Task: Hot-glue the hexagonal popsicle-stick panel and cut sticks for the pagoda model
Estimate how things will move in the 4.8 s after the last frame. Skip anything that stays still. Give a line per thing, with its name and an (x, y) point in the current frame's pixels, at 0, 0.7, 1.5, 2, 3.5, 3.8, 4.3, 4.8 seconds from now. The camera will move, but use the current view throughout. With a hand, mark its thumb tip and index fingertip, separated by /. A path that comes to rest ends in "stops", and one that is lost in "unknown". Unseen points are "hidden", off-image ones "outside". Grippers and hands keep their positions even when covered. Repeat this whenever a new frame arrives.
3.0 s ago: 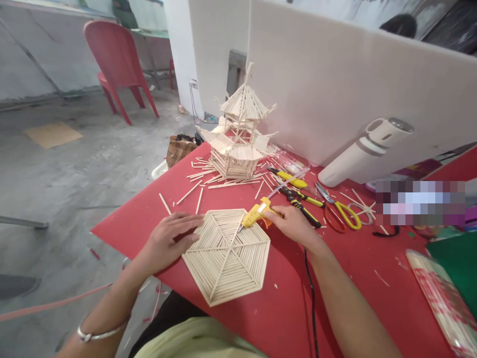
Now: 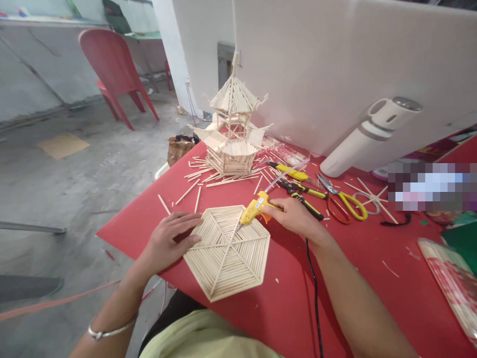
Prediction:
yellow hot glue gun: (256, 208) (228, 222) (226, 210) (215, 226) (223, 254) (254, 258) (254, 255) (267, 244)
left hand: (200, 236)/(204, 222) (189, 230)/(200, 225) (184, 230)/(193, 228) (185, 232)/(194, 230) (187, 233)/(196, 230) stops
right hand: (263, 207)/(275, 218) (237, 226)/(243, 229) (232, 219)/(235, 212) (222, 234)/(223, 228) (232, 259)/(234, 255) (263, 266)/(266, 265) (265, 262)/(269, 266) (275, 256)/(280, 255)

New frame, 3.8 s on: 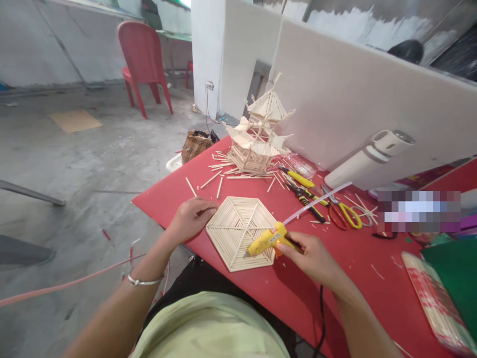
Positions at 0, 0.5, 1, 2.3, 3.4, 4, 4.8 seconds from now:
yellow hot glue gun: (269, 239) (269, 237) (282, 228) (296, 223) (287, 221) (284, 232) (277, 216)
right hand: (279, 244)/(278, 247) (280, 241)/(280, 248) (290, 237)/(292, 239) (303, 232)/(310, 237) (296, 227)/(311, 237) (293, 234)/(311, 244) (287, 220)/(299, 230)

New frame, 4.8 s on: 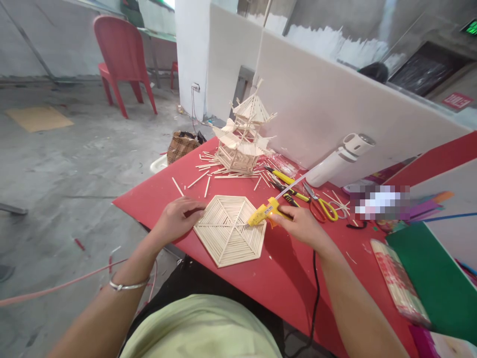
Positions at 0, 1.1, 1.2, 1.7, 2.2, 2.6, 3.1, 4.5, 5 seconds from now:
yellow hot glue gun: (263, 212) (261, 215) (260, 215) (245, 212) (247, 207) (251, 204) (254, 203) (245, 205) (244, 206)
right hand: (272, 215)/(283, 224) (269, 218)/(280, 227) (269, 218)/(281, 226) (253, 216)/(253, 216) (257, 212)/(257, 211) (259, 208)/(261, 208) (263, 208)/(265, 210) (255, 210)/(255, 208) (253, 211)/(254, 211)

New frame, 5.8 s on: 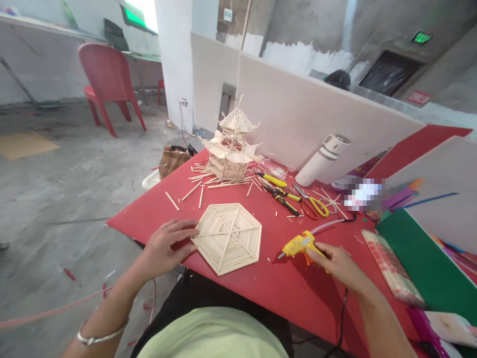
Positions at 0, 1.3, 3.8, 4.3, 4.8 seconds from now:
yellow hot glue gun: (300, 246) (315, 269) (304, 246) (260, 191) (213, 187)
hexagonal wooden stick panel: (227, 236) (230, 246) (238, 220) stops
left hand: (194, 245)/(200, 235) (192, 260)/(197, 248) (212, 208)/(206, 214) (207, 211)/(204, 215) (205, 202)/(201, 203)
right hand: (306, 252)/(306, 257) (225, 291)/(228, 281) (312, 262)/(308, 254) (274, 217)/(275, 215) (232, 204)/(235, 200)

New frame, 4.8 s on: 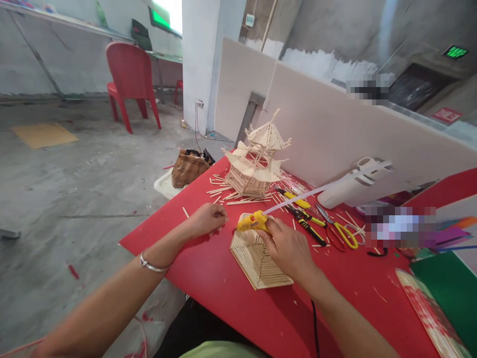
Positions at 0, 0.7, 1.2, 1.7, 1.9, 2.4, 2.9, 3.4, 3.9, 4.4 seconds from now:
yellow hot glue gun: (253, 222) (312, 247) (320, 243) outside outside (440, 188) (448, 178) (446, 173) (470, 164) outside
hexagonal wooden stick panel: (261, 254) (261, 254) (267, 241) (283, 211) (292, 200) (290, 190) (284, 195) (285, 191) (305, 187) (315, 197)
left hand: (229, 223)/(225, 224) (232, 255)/(231, 254) (265, 243)/(258, 236) (290, 230)/(274, 215) (294, 212)/(281, 202) (292, 201)/(279, 190) (283, 203)/(275, 199) (286, 198)/(276, 194) (303, 181)/(296, 174) (321, 189)/(305, 182)
right hand: (261, 231)/(262, 224) (300, 244)/(290, 239) (302, 233)/(291, 231) (368, 231)/(348, 229) (384, 212)/(355, 206) (353, 194)/(337, 194) (355, 197)/(339, 199) (353, 196)/(337, 201) (374, 190)/(357, 190) (397, 193)/(369, 188)

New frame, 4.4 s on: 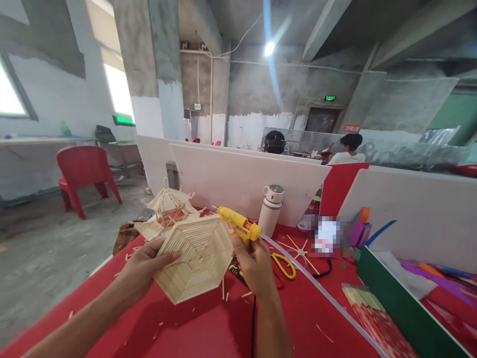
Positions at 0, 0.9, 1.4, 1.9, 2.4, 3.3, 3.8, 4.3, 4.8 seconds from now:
yellow hot glue gun: (239, 225) (255, 230) (251, 229) (260, 230) (253, 226) (253, 225) (262, 226) (261, 226) (247, 229)
hexagonal wooden stick panel: (195, 258) (227, 240) (221, 234) (215, 228) (212, 226) (214, 226) (214, 226) (215, 230) (215, 231)
left hand: (179, 254)/(183, 246) (222, 241)/(213, 231) unknown
right hand: (235, 237)/(231, 234) (255, 242)/(256, 242) (251, 241)/(254, 246) (255, 239)/(252, 243) (249, 236)/(248, 241) (248, 236)/(249, 244) (255, 234)/(255, 242) (254, 234)/(255, 241) (244, 237)/(244, 241)

